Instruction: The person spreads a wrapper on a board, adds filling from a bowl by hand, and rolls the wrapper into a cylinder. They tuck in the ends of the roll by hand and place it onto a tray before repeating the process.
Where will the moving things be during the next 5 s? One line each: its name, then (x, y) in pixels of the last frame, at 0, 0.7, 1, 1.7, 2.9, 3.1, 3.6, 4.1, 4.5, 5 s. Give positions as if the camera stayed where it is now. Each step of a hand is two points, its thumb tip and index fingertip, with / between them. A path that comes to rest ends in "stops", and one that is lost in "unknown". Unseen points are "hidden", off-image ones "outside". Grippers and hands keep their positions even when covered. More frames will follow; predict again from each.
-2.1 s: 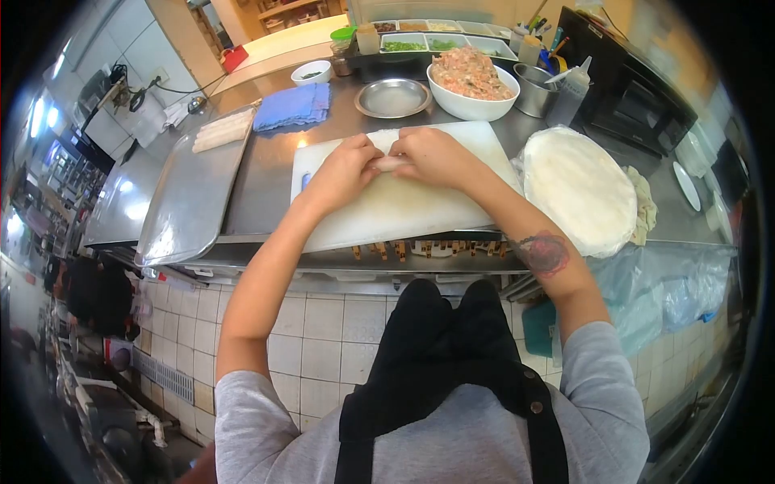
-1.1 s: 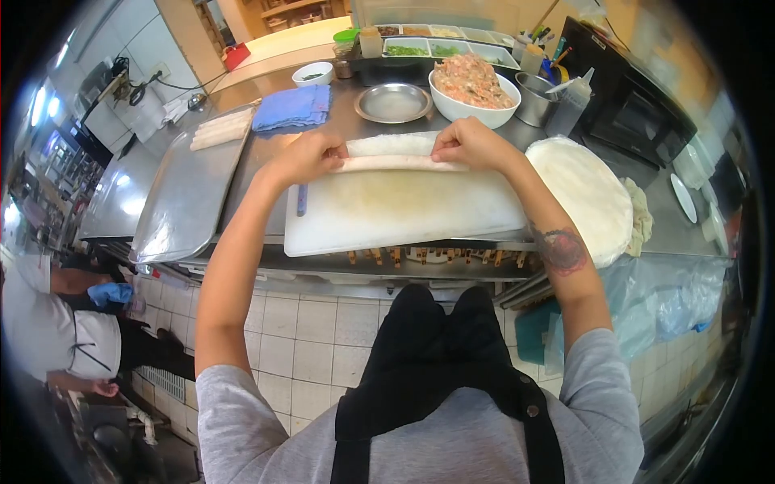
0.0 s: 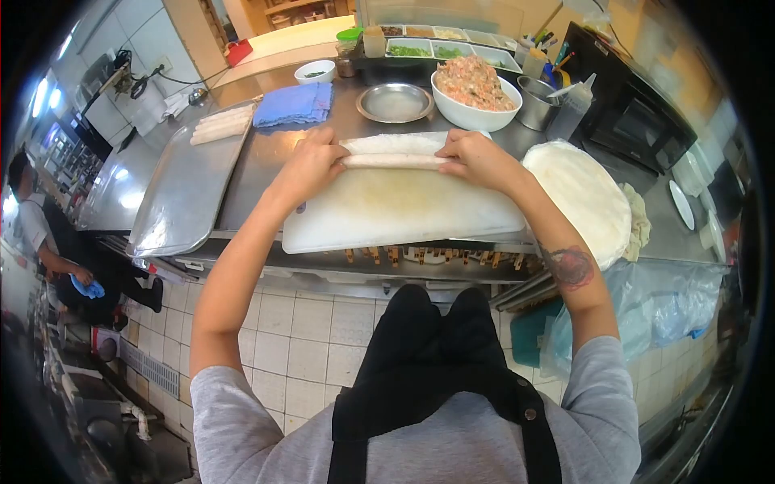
filled spring roll: (392, 160) (390, 150) (392, 151) (391, 147) (399, 172) (402, 173) (401, 159) (407, 200) (403, 189) (425, 211)
left hand: (339, 164)/(344, 152) (338, 147)/(343, 145) (373, 153)/(378, 144) (347, 151)/(350, 139) (370, 190)/(379, 163) (400, 218)/(395, 166) (399, 176)/(396, 143) (390, 213)/(400, 195) (375, 189)/(389, 163) (459, 275)/(468, 268)
right hand: (444, 172)/(440, 157) (444, 147)/(436, 143) (405, 161)/(392, 145) (439, 150)/(433, 142) (429, 191)/(414, 171) (413, 204)/(408, 165) (407, 173)/(401, 140) (423, 209)/(409, 188) (426, 186)/(419, 161) (459, 248)/(455, 225)

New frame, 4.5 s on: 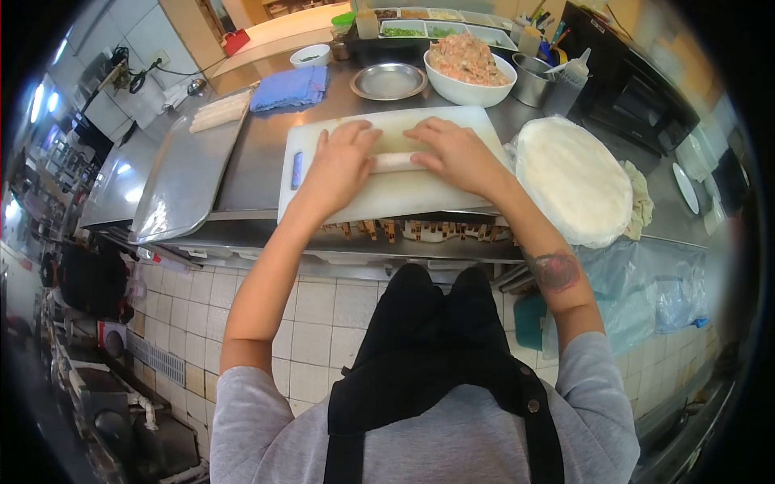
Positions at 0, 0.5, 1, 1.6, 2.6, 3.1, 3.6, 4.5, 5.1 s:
filled spring roll: (395, 162) (417, 183) (456, 258) (460, 263) (470, 277) (468, 269) (465, 265) (425, 231) (434, 99)
left hand: (367, 163)/(380, 137) (452, 246)/(463, 240) (486, 241)/(467, 261) (480, 265)/(484, 241) (503, 292)/(486, 290) (498, 279)/(500, 266) (499, 277)/(486, 277) (317, 172)/(394, 169) (467, 112)/(448, 116)
right hand: (418, 159)/(410, 135) (452, 219)/(448, 197) (488, 295)/(494, 251) (475, 265)/(468, 254) (477, 283)/(469, 262) (473, 270)/(471, 259) (480, 272)/(465, 244) (466, 304)/(452, 229) (456, 66)/(421, 31)

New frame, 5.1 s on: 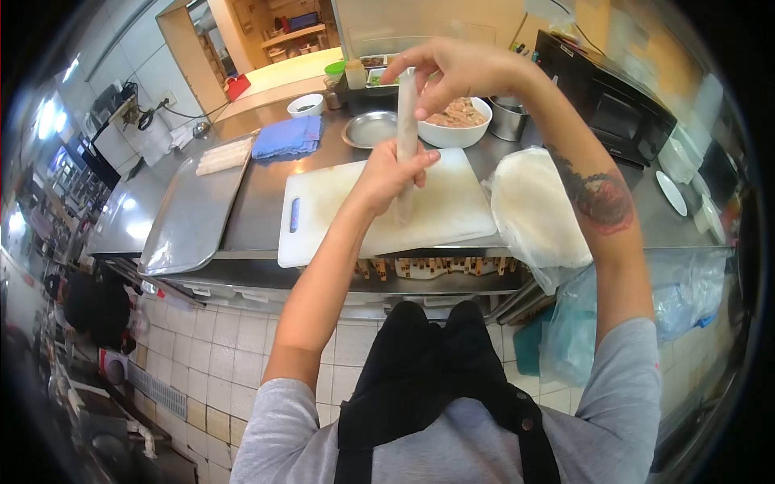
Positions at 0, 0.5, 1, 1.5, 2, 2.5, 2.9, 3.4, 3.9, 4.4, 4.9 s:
filled spring roll: (407, 148) (399, 168) (402, 177) (409, 180) (405, 180) (388, 158) (363, 192) (370, 189) (375, 217) (212, 161) (212, 177)
left hand: (437, 157)/(421, 162) (434, 114)/(427, 121) (444, 117)/(435, 129) (462, 125)/(446, 137) (458, 121)/(440, 134) (392, 77)/(395, 107) (294, 153)/(305, 159) (332, 174)/(330, 167) (384, 226)/(388, 207) (207, 147)/(207, 151) (214, 158)/(210, 172)
right hand: (421, 118)/(392, 88) (382, 106)/(393, 106) (416, 109)/(407, 102) (420, 117)/(429, 107) (422, 113)/(417, 109) (407, 100)/(393, 100) (413, 201)/(400, 180) (360, 209)/(372, 165) (453, 231)/(451, 184) (458, 240)/(452, 198) (456, 245)/(446, 207)

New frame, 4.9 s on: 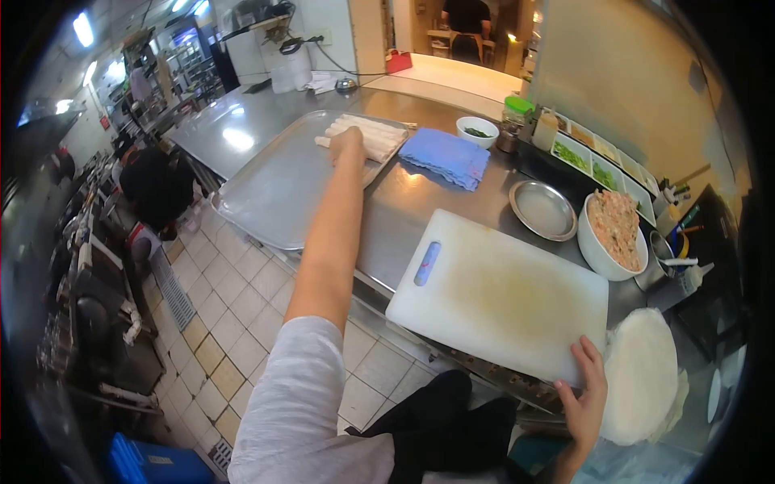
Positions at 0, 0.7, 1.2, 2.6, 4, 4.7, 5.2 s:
thin round white wrapper: (641, 373) (641, 373) (641, 373) (702, 344) (512, 325) (507, 311) (505, 310)
left hand: (354, 128)/(342, 139) (358, 120)/(355, 135) (425, 183)/(420, 162) (535, 352)/(543, 325) (460, 374)/(474, 356) (461, 310)/(461, 285) unknown
right hand: (560, 389)/(575, 350) (559, 389)/(574, 350) (624, 409)/(647, 391) unknown

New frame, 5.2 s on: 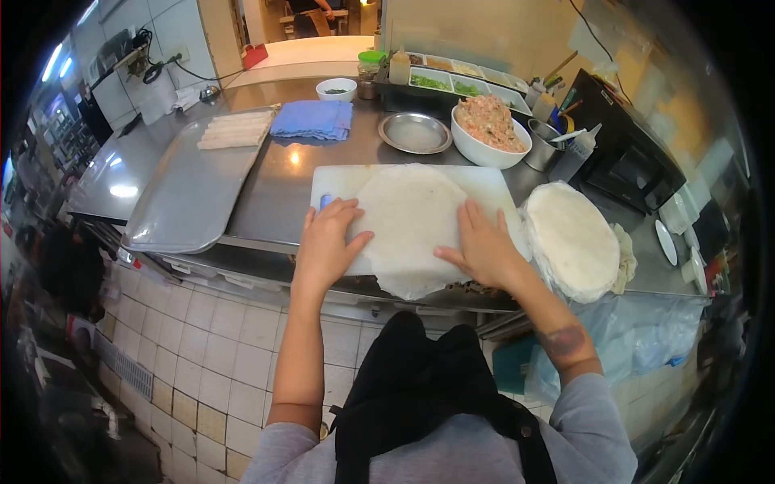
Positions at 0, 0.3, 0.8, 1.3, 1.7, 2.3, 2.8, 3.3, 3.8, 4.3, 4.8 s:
right hand: (438, 251)/(470, 207) (428, 176)/(441, 167) (375, 250)/(355, 212) (368, 280)/(351, 236) (495, 112)/(507, 96) (494, 124)/(505, 122) (486, 133)/(499, 126) (494, 131)/(506, 127) (498, 149)/(507, 138) (488, 146)/(503, 138) (498, 140)/(506, 134)

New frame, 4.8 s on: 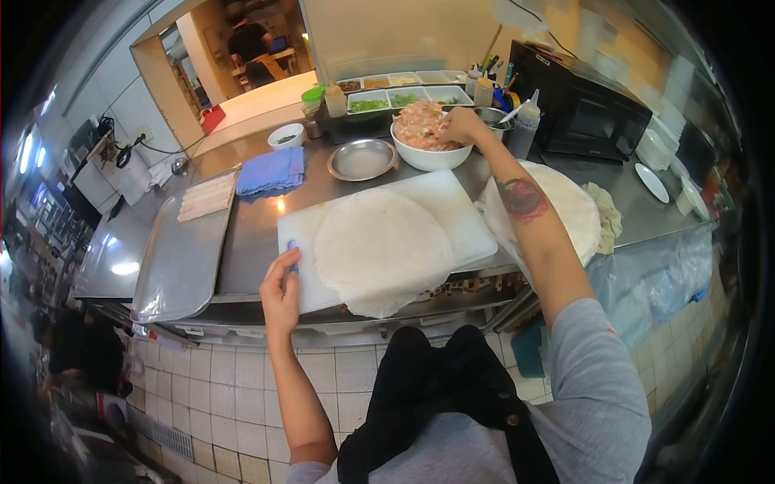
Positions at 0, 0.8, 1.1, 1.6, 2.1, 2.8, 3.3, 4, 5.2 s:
handful of pink meat filling: hidden (428, 127) (374, 261) (377, 263) (376, 262) (379, 263) (379, 264) (375, 261) (367, 264)
left hand: (292, 278)/(298, 257) (292, 276)/(298, 257) (313, 265)/(311, 242) (367, 272)/(363, 260) (371, 262)/(368, 253) (367, 255)/(373, 245) (372, 262)/(370, 251) (375, 274)/(368, 255) (362, 279)/(357, 262)
right hand: (442, 140)/(450, 132) (424, 138)/(424, 129) (388, 259)/(362, 250) (380, 259)/(381, 250) (387, 244)/(383, 236) (378, 247)/(367, 227) (385, 248)/(384, 235) (384, 270)/(380, 253) (373, 277)/(371, 260)

